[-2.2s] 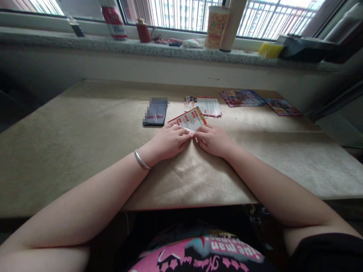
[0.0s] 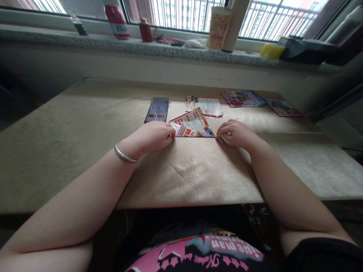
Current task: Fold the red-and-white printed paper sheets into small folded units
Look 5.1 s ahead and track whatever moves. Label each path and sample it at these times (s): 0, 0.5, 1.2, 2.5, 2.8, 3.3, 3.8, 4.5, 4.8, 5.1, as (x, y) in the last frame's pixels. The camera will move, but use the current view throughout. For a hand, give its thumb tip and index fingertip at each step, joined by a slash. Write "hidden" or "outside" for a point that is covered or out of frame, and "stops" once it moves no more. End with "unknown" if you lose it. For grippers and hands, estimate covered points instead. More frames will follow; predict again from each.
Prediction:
red-and-white printed paper sheet: (192, 125) (192, 124) (198, 130) (198, 135) (197, 133) (197, 131) (205, 134) (209, 133) (203, 132) (206, 133)
left hand: (171, 136)/(172, 138) (191, 148)/(196, 135) (190, 147)/(198, 141) (186, 144)/(193, 141) (188, 141)/(191, 139) (188, 141)/(192, 138) (187, 140)/(193, 140) (190, 148)/(199, 138) (193, 151)/(201, 137) (193, 150)/(200, 139)
right hand: (223, 134)/(217, 140) (212, 131)/(206, 126) (217, 128)/(206, 125) (208, 137)/(203, 138) (204, 150)/(200, 141) (203, 141)/(204, 142) (210, 131)/(214, 136) (214, 131)/(216, 132) (203, 135)/(206, 133) (205, 136)/(207, 136)

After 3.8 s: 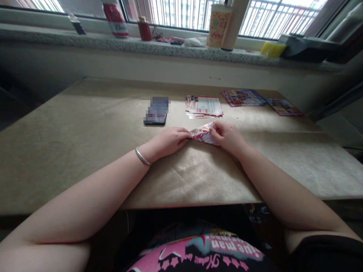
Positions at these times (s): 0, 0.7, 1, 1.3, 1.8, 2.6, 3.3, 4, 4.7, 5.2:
left hand: (187, 140)/(193, 140) (190, 147)/(199, 137) (193, 150)/(201, 137) (193, 150)/(200, 139) (192, 149)/(196, 139) (193, 149)/(198, 138) (193, 149)/(196, 139) (191, 147)/(195, 139) (189, 145)/(193, 140) (184, 141)/(184, 143)
right hand: (210, 130)/(214, 135) (214, 131)/(217, 131) (203, 134)/(206, 133) (205, 135)/(208, 135) stops

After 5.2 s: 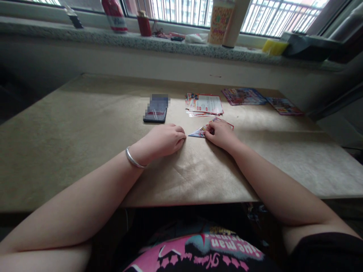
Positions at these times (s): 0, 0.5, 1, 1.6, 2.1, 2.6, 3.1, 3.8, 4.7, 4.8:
red-and-white printed paper sheet: (205, 131) (202, 130) (202, 128) (203, 127) (201, 123) (200, 125) (200, 124) (199, 122) (199, 125) (200, 125)
left hand: (184, 139)/(183, 141) (190, 145)/(194, 139) (190, 145)/(194, 138) (193, 146)/(198, 136) (193, 147)/(198, 135) (187, 146)/(193, 140) (185, 144)/(188, 142) (183, 144)/(184, 143) (189, 149)/(185, 142) (189, 150)/(185, 142)
right hand: (206, 132)/(208, 134) (201, 132)/(202, 133) (205, 128)/(204, 126) (208, 128)/(209, 125) (201, 134)/(199, 135) (203, 134)/(200, 135) (198, 138)/(192, 139) (197, 141)/(188, 139) (210, 135)/(200, 137) (210, 134)/(201, 136)

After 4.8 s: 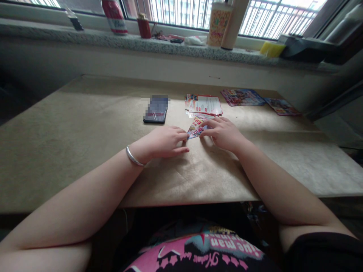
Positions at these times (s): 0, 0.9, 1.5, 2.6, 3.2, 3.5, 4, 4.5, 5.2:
left hand: (189, 150)/(184, 143) (186, 146)/(184, 144) (184, 146)/(183, 145) (187, 146)/(188, 143) (183, 147)/(184, 144) (182, 146)/(183, 144) (180, 143)/(181, 146) stops
right hand: (210, 135)/(201, 137) (222, 130)/(212, 134) (227, 129)/(217, 132) (202, 139)/(195, 138) (198, 141)/(188, 139) (201, 141)/(190, 139) (213, 135)/(204, 137) (225, 129)/(217, 135) (212, 128)/(209, 126)

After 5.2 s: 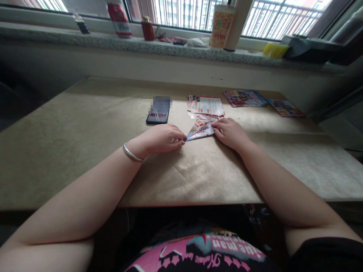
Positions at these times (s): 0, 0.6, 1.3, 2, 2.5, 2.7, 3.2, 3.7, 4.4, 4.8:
red-and-white printed paper sheet: (203, 128) (200, 132) (197, 133) (196, 136) (195, 137) (195, 138) (194, 137) (193, 137) (194, 130) (195, 127)
left hand: (183, 142)/(184, 144) (187, 141)/(194, 133) (190, 143)/(193, 137) (190, 146)/(193, 122) (188, 134)/(184, 138) (185, 137)/(182, 140) (178, 141)/(182, 138) (176, 141)/(176, 141) (172, 133)/(167, 137) (173, 130)/(168, 133)
right hand: (214, 129)/(211, 127) (210, 132)/(205, 127) (215, 129)/(211, 138) (202, 146)/(200, 133) (203, 145)/(200, 132) (204, 144)/(202, 131) (207, 141)/(203, 128) (208, 144)/(202, 138) (215, 136)/(213, 139) (213, 133)/(214, 136)

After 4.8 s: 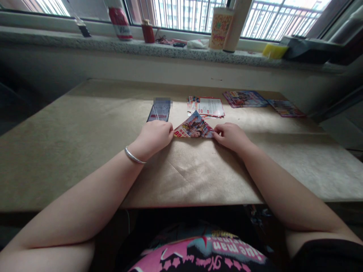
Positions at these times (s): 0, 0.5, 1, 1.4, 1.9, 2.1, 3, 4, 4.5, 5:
left hand: (173, 131)/(169, 134) (179, 131)/(183, 129) (187, 139)/(197, 138) (180, 138)/(187, 140) (181, 138)/(179, 137) (187, 137)/(187, 116) (187, 131)/(188, 136) (192, 155)/(196, 145) (190, 152)/(193, 146) (192, 148)/(188, 147)
right hand: (213, 133)/(214, 137) (207, 132)/(209, 129) (205, 138)/(197, 140) (209, 139)/(203, 141) (214, 138)/(213, 137) (211, 136)/(207, 123) (211, 137)/(209, 140) (202, 147)/(200, 140) (206, 144)/(206, 141) (206, 146)/(203, 144)

